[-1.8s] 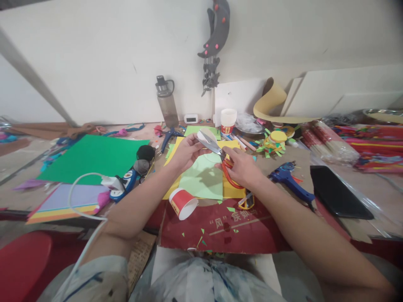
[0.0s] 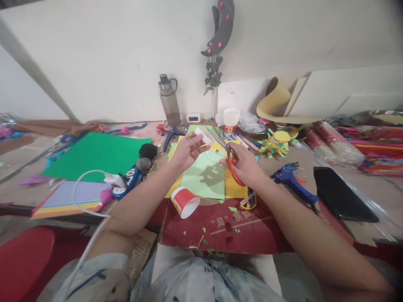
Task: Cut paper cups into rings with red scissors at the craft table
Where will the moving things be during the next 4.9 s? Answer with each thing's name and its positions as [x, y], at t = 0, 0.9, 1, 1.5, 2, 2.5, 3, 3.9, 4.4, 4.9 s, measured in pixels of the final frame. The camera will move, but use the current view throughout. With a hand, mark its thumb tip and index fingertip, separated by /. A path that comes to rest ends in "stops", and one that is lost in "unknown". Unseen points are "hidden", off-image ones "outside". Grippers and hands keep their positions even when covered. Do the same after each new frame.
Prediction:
left hand: [205, 134]/[202, 135] [211, 140]/[202, 141] [213, 143]/[204, 143] [211, 142]/[205, 141] [213, 144]/[205, 142] [213, 144]/[206, 139] [204, 133]/[205, 136] [209, 137]/[202, 137] stops

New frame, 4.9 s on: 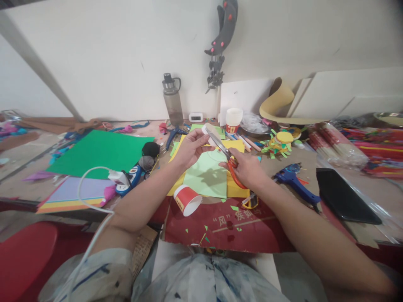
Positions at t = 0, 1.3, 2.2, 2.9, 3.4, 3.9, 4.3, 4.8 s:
red-handled scissors: [229, 155] [247, 146] [243, 146] [231, 154] [238, 151] [240, 145] [244, 144] [241, 137]
white paper cup ring: [208, 134] [229, 159] [217, 136] [204, 153] [206, 149] [198, 150] [202, 152] [199, 148]
left hand: [211, 135]/[206, 136] [225, 171]/[227, 169] [215, 142]/[210, 143] [204, 154]/[203, 154] [203, 156]/[201, 156] [205, 153]/[204, 148] [206, 160]/[204, 145] [208, 156]/[205, 137]
right hand: [220, 161]/[227, 154] [231, 148]/[240, 141] [233, 144]/[235, 145] [231, 159]/[232, 153] [238, 157]/[240, 150] [239, 151]/[241, 145] [246, 153]/[248, 145] [236, 144]/[241, 132]

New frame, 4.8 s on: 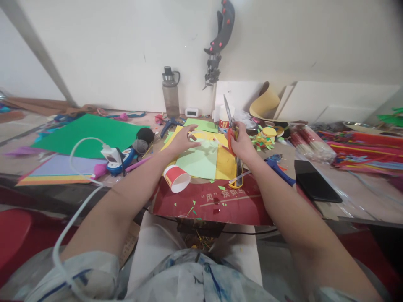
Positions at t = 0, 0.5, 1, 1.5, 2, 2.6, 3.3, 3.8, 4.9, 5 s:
red-handled scissors: [231, 128] [219, 139] [218, 139] [217, 139] [216, 139] [223, 136] [220, 140] hidden [214, 146] [214, 146]
white paper cup ring: [192, 137] [206, 141] [211, 145] [194, 131] [191, 122] [202, 135] [209, 142] [192, 129] stops
left hand: [200, 145]/[198, 127] [211, 152]/[211, 129] [214, 140]/[212, 141] [204, 127]/[197, 132] [197, 122]/[191, 127] [199, 132]/[195, 134] [207, 142]/[208, 134] [203, 124]/[198, 131] stops
right hand: [226, 134]/[231, 124] [211, 140]/[216, 138] [211, 141]/[215, 137] unknown

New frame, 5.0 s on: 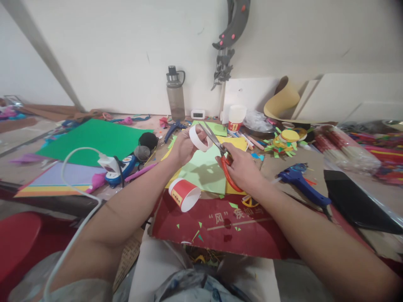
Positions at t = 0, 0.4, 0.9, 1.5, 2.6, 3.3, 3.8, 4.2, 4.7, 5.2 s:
red-handled scissors: [224, 154] [224, 153] [223, 153] [226, 152] [224, 154] [223, 154] [223, 153] [225, 151] [233, 143] [232, 148]
white paper cup ring: [200, 138] [200, 138] [196, 136] [195, 134] [198, 136] [196, 138] [195, 136] [194, 133] [206, 149] [210, 153]
left hand: [211, 130]/[203, 137] [210, 129]/[203, 135] [208, 128]/[203, 135] [209, 128]/[201, 136] [210, 126]/[201, 132] [209, 129]/[201, 133] [208, 128]/[202, 135] [207, 125]/[202, 134] [221, 149]/[214, 154] [221, 148]/[218, 147]
right hand: [220, 158]/[218, 151] [220, 158]/[220, 151] [221, 158]/[220, 152] [219, 153]/[221, 151] [216, 158]/[217, 152] [216, 158]/[218, 152] [217, 157]/[218, 153] [218, 155]/[220, 152] [219, 148]/[225, 141] [216, 155]/[225, 147]

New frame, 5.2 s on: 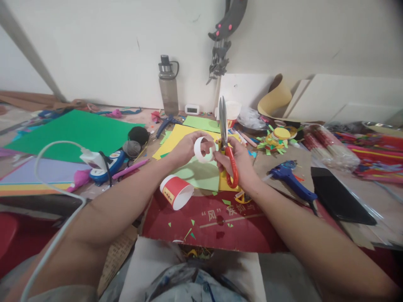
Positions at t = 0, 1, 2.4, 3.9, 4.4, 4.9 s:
red-handled scissors: [226, 145] [228, 143] [218, 150] stops
white paper cup ring: [204, 149] [197, 146] [190, 130] stops
left hand: [214, 145]/[211, 144] [210, 137]/[205, 139] [204, 128]/[196, 133] [202, 126]/[195, 130] [203, 128]/[197, 133] [203, 127]/[196, 129]
right hand: [210, 152]/[218, 143] [214, 146]/[215, 136] [211, 154]/[213, 151] [216, 154]/[214, 151] stops

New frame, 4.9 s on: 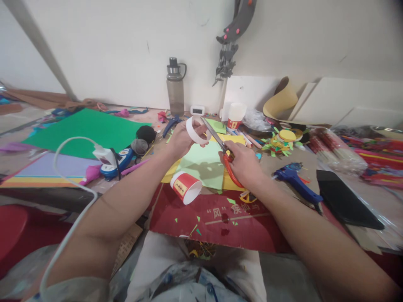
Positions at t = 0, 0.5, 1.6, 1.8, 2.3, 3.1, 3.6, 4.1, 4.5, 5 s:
left hand: [211, 126]/[203, 129] [209, 125]/[202, 128] [206, 118]/[198, 122] [209, 122]/[200, 126] [210, 123]/[201, 126] [211, 125]/[203, 131] [207, 120]/[200, 124] [209, 126]/[203, 132] stops

